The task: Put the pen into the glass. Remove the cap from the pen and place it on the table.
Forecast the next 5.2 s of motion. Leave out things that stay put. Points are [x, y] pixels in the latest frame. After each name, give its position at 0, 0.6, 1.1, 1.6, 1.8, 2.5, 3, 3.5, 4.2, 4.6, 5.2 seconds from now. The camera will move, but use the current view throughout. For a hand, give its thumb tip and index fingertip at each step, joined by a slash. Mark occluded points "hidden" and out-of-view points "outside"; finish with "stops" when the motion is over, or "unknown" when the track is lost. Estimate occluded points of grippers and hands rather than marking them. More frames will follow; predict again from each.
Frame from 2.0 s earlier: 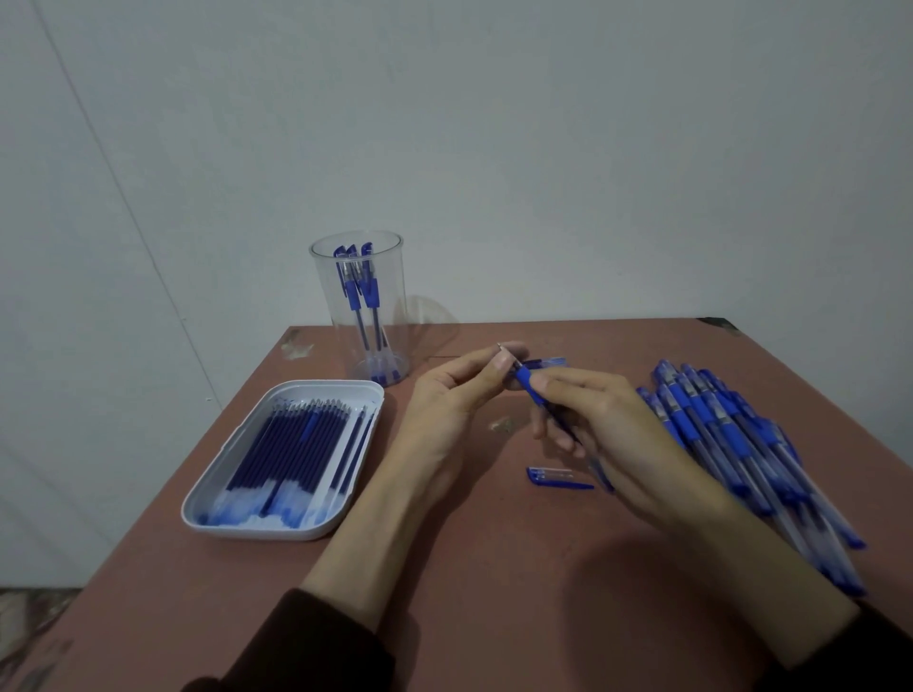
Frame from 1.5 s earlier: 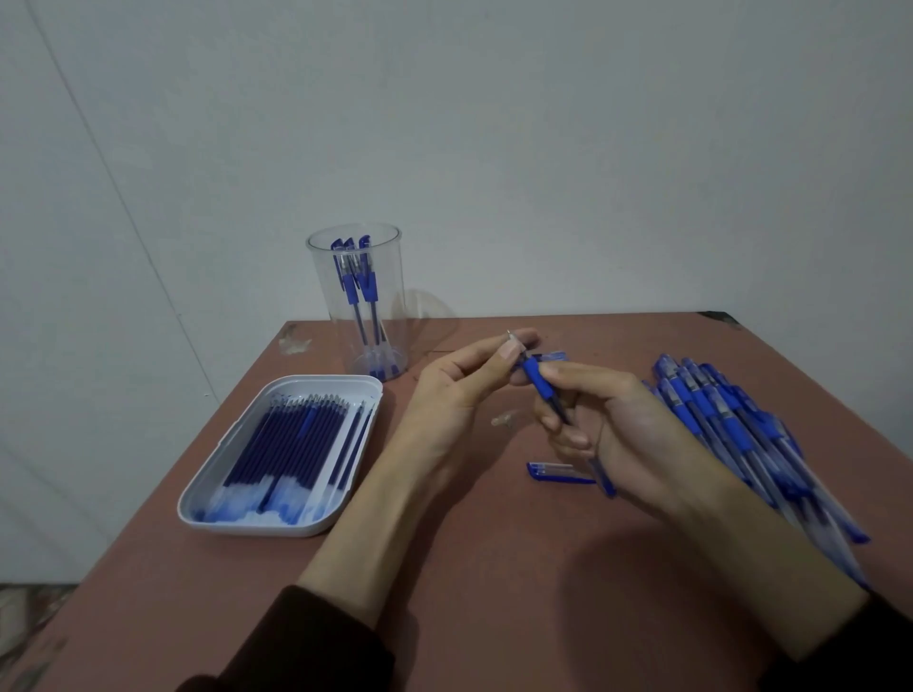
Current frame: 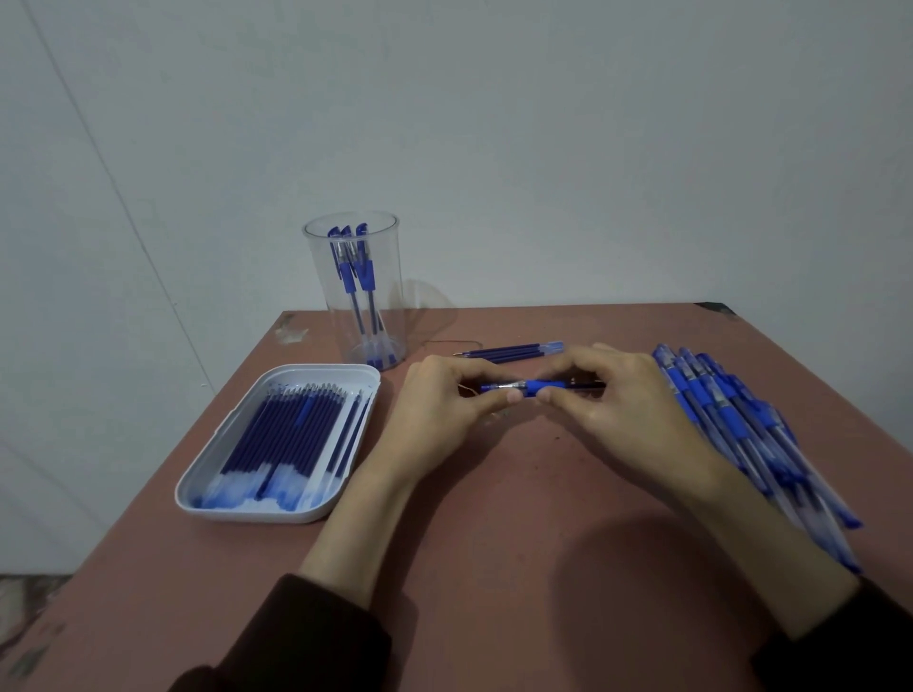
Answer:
blue gel pen: [564, 385] [548, 388] [417, 270] [356, 207] [378, 260] [381, 278] [383, 289] stops
clear pen cap with blue clip: [499, 388] [494, 386] [357, 221] [330, 140] [368, 187] hidden hidden hidden hidden hidden hidden
blue gel pen: hidden hidden hidden hidden hidden hidden hidden [717, 415] [616, 395] [586, 403] [607, 403]
clear pen cap with blue clip: hidden hidden hidden hidden hidden hidden hidden [674, 361] [561, 363] [511, 394] [526, 383]
left hand: [521, 392]/[525, 377] [517, 389]/[519, 375] [375, 221]/[358, 192] [342, 148]/[338, 115] [372, 200]/[368, 175] [441, 191]/[450, 186] [542, 383]/[554, 375] [528, 384]/[541, 375] [499, 362]/[515, 349] [506, 360]/[515, 350] [513, 379]/[518, 367]
right hand: [539, 389]/[530, 379] [530, 390]/[523, 384] [508, 387]/[491, 360] [509, 396]/[494, 374] [513, 396]/[495, 377] [543, 372]/[522, 364] [669, 357]/[672, 352] [680, 374]/[684, 395] [561, 370]/[556, 357] [518, 402]/[504, 387] [519, 388]/[517, 361]

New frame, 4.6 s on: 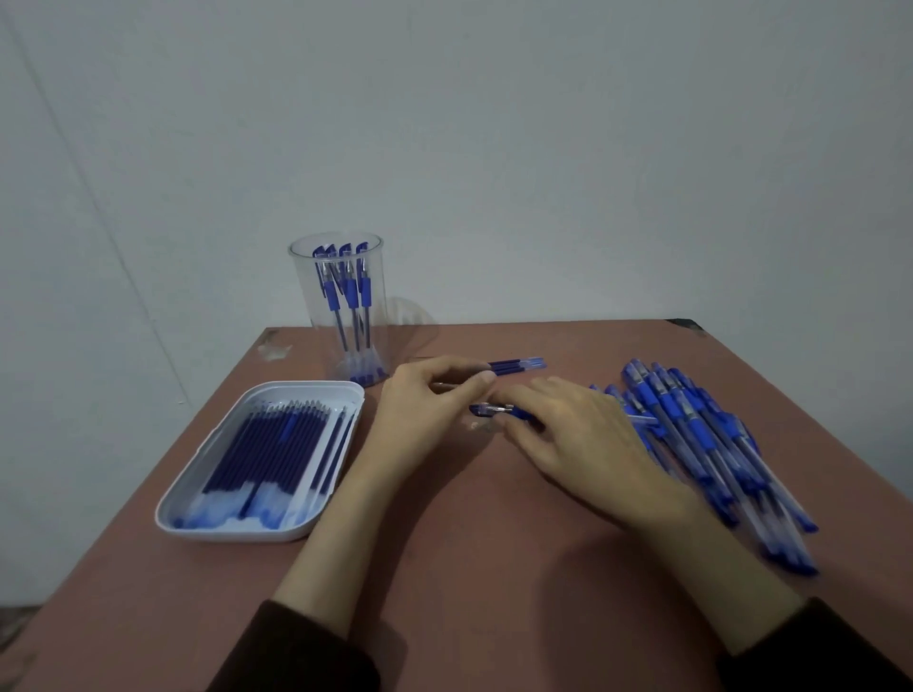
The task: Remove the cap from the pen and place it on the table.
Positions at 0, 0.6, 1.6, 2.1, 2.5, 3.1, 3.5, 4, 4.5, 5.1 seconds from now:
blue gel pen: [564, 417] [583, 416] [539, 421] [554, 400] [552, 403] [559, 409] [562, 401] [595, 392] [593, 402] [587, 390]
clear pen cap with blue clip: [492, 410] [506, 398] [524, 476] stops
silver pen tip cone: hidden hidden [499, 354] [516, 348] [498, 368] [495, 382] [498, 367] hidden hidden hidden
blue ink refill: hidden hidden hidden hidden hidden hidden hidden [582, 383] [585, 396] [527, 390]
left hand: [487, 376]/[495, 367] [493, 395]/[499, 383] [503, 363]/[522, 359] [490, 349]/[490, 326] [500, 364]/[495, 335] [500, 350]/[499, 372] [503, 366]/[504, 349] [503, 403]/[503, 397] [516, 443]/[513, 414] [510, 397]/[513, 373]
right hand: [498, 417]/[486, 402] [499, 403]/[497, 377] [512, 370]/[502, 402] [522, 367]/[512, 361] [506, 382]/[500, 372] [508, 397]/[504, 382] [511, 384]/[507, 372] [544, 368]/[543, 360] [537, 378]/[536, 369] [537, 390]/[522, 380]

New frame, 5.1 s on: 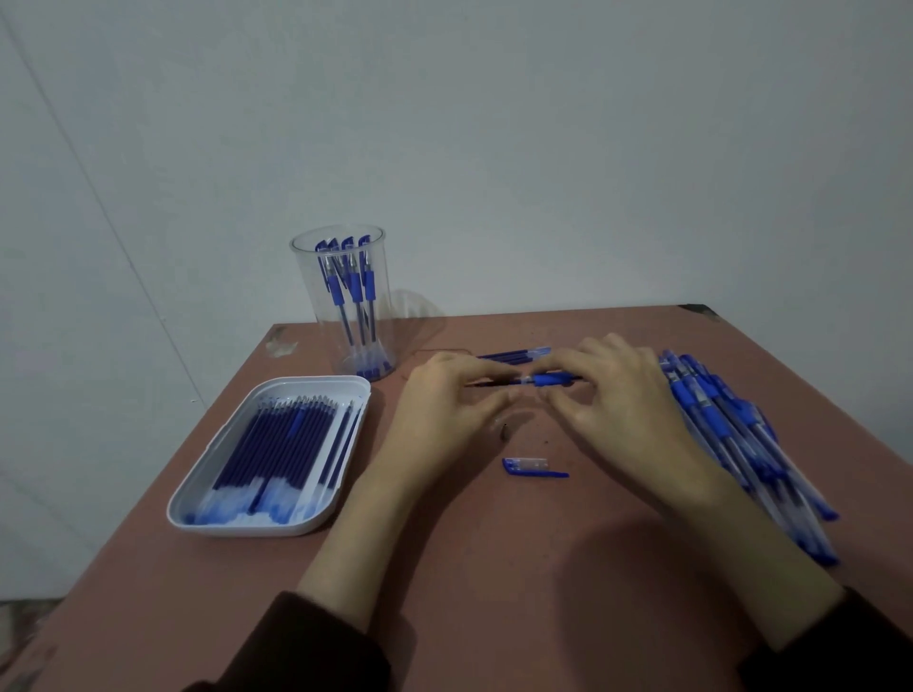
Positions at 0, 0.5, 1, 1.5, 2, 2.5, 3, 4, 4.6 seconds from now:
blue gel pen: [596, 380] [637, 373] [632, 376] [624, 379] [588, 397] [567, 414] [565, 411] [590, 389] [591, 392]
blue ink refill: [535, 381] [476, 376] [506, 372] [511, 358] [504, 360] [504, 360] [504, 360] hidden hidden
blue ink refill: hidden hidden hidden hidden [334, 456] [334, 456] [326, 421] [453, 342] [455, 347]
left hand: [517, 387]/[520, 364] [444, 372]/[450, 363] [491, 368]/[487, 342] [475, 356]/[487, 346] [453, 353]/[456, 350] [333, 440]/[315, 446] [320, 407]/[300, 426] [452, 339]/[438, 332] [453, 342]/[439, 335]
right hand: [544, 381]/[529, 370] [592, 363]/[572, 349] [587, 358]/[571, 349] [578, 354]/[565, 341] [538, 385]/[524, 373] [519, 405]/[507, 391] [524, 402]/[512, 390] [540, 380]/[527, 365] [540, 383]/[527, 365]

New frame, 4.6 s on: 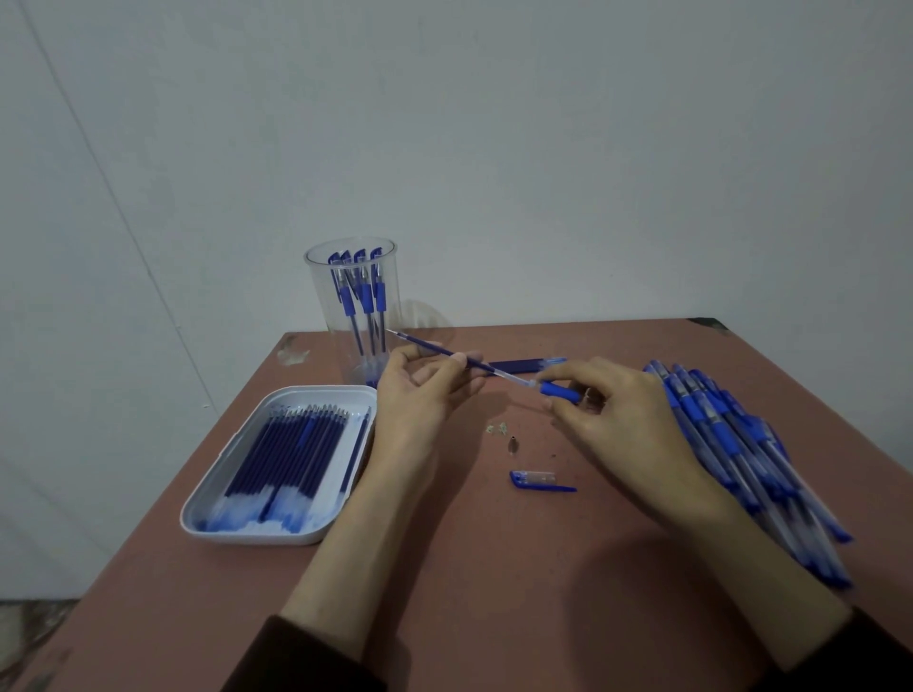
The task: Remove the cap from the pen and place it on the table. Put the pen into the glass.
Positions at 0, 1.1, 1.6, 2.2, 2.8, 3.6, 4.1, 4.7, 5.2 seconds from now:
blue gel pen: [599, 407] [600, 379] [594, 401] [580, 403] [566, 399] [555, 409] [555, 440] [610, 375] [569, 404]
clear pen cap with blue clip: [539, 482] [539, 482] [539, 482] [539, 482] [539, 482] [539, 482] [539, 482] [515, 445] [499, 407]
silver pen tip cone: [512, 444] hidden [504, 368] [513, 382] [508, 376] [513, 355] [508, 361] [546, 335] hidden
blue ink refill: [464, 360] [599, 370] [580, 394] hidden hidden hidden hidden hidden hidden
left hand: [462, 355]/[448, 347] [524, 436]/[528, 428] [502, 372]/[507, 358] [516, 380]/[507, 365] [512, 371]/[517, 380] [523, 348]/[536, 351] [515, 368]/[539, 381] [536, 458]/[536, 442] [521, 415]/[520, 398]
right hand: [547, 397]/[535, 379] [593, 334]/[568, 333] [541, 386]/[534, 378] [529, 393]/[520, 379] [525, 392]/[527, 382] [524, 369]/[510, 374] [528, 382]/[503, 406] [564, 353]/[553, 336] [540, 405]/[520, 388]

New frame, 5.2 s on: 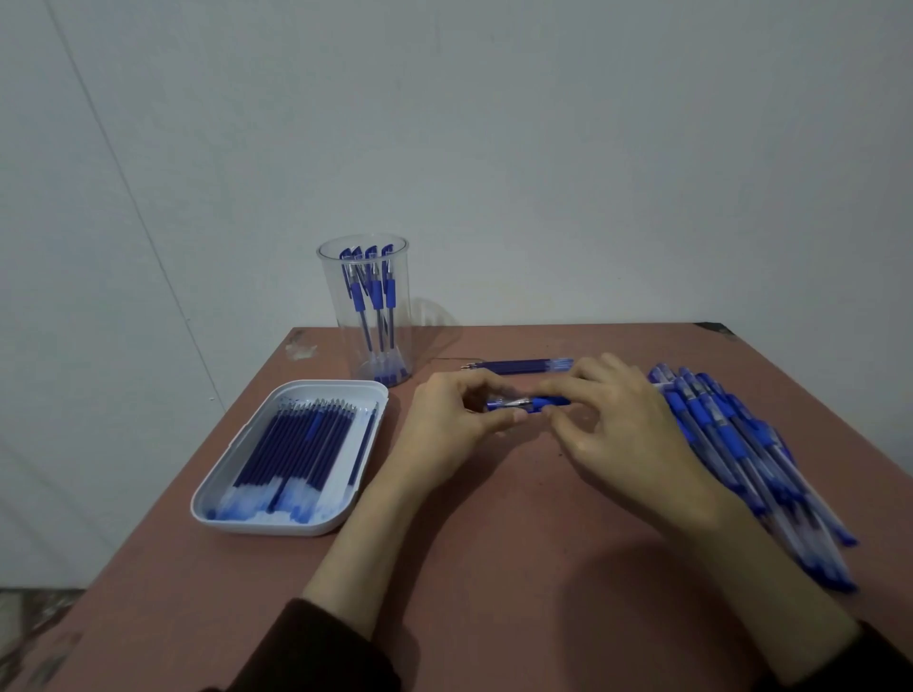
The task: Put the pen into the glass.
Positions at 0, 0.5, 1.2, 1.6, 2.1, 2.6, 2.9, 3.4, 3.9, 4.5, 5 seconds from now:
blue gel pen: [578, 404] [571, 400] [515, 382] [352, 148] [384, 300] hidden hidden hidden hidden hidden hidden
clear pen cap with blue clip: [508, 405] [507, 404] [466, 340] [315, 74] hidden hidden hidden hidden hidden hidden hidden
blue gel pen: hidden hidden [677, 454] [677, 454] [677, 454] [677, 454] [677, 454] [654, 456] [597, 417] [617, 411] [580, 416]
clear pen cap with blue clip: hidden hidden hidden hidden hidden hidden [624, 405] [606, 407] [519, 404] [509, 404] [540, 476]
silver pen tip cone: hidden hidden hidden hidden hidden hidden hidden hidden hidden [551, 385] [530, 356]
left hand: [530, 413]/[530, 396] [536, 413]/[533, 399] [479, 345]/[479, 329] [324, 90]/[324, 60] [387, 237]/[383, 239] [461, 256]/[472, 261] [515, 375]/[527, 368] [505, 388]/[519, 377] [521, 393]/[534, 374] [508, 393]/[512, 390] [529, 385]/[554, 373]
right hand: [549, 404]/[529, 386] [546, 403]/[537, 405] [523, 405]/[498, 365] [517, 409]/[495, 368] [513, 417]/[491, 385] [625, 370]/[624, 360] [631, 386]/[650, 399] [611, 403]/[627, 411] [532, 413]/[522, 398] [559, 403]/[548, 368] [554, 374]/[532, 394]

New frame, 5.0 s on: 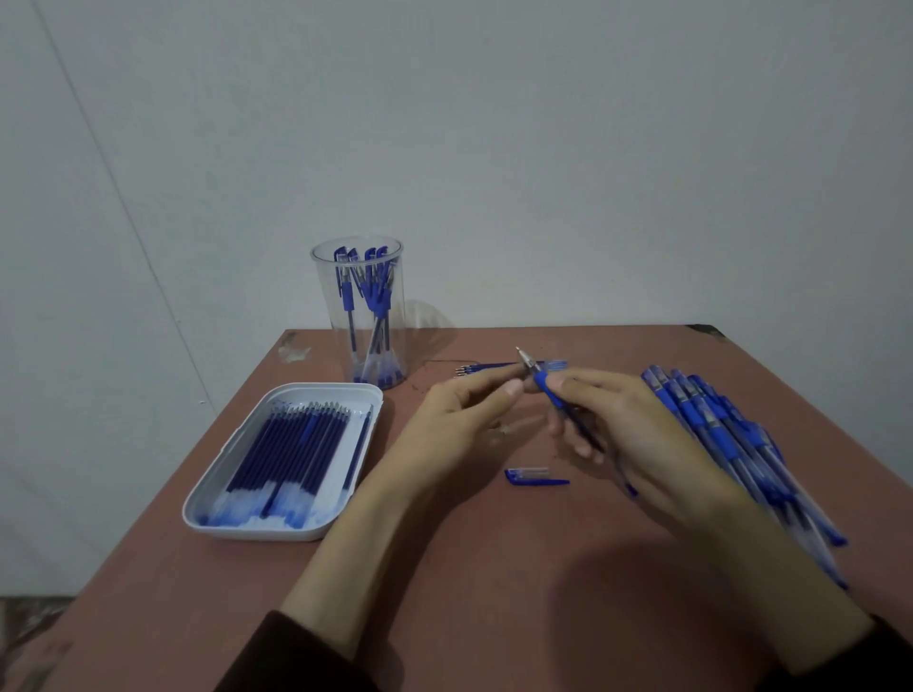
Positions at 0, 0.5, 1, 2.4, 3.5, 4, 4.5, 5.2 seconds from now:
blue gel pen: [576, 419] [544, 411] [559, 397] [601, 395] [646, 376] [641, 383] [589, 417] [557, 413]
silver pen tip cone: [525, 358] [504, 371] [518, 358] [514, 448] stops
blue ink refill: hidden hidden hidden [526, 381] [506, 369] [504, 392] stops
left hand: [524, 388]/[549, 376] [514, 371]/[518, 374] [511, 374]/[502, 338] [498, 375]/[493, 356] [496, 377]/[496, 374] [488, 374]/[495, 371] [341, 440]/[326, 458] [326, 437]/[302, 443]
right hand: [549, 376]/[527, 397] [516, 390]/[504, 381] [533, 380]/[527, 367] [551, 395]/[539, 377] [579, 358]/[573, 348] [573, 368]/[567, 357] [535, 396]/[532, 388] [496, 402]/[499, 412]

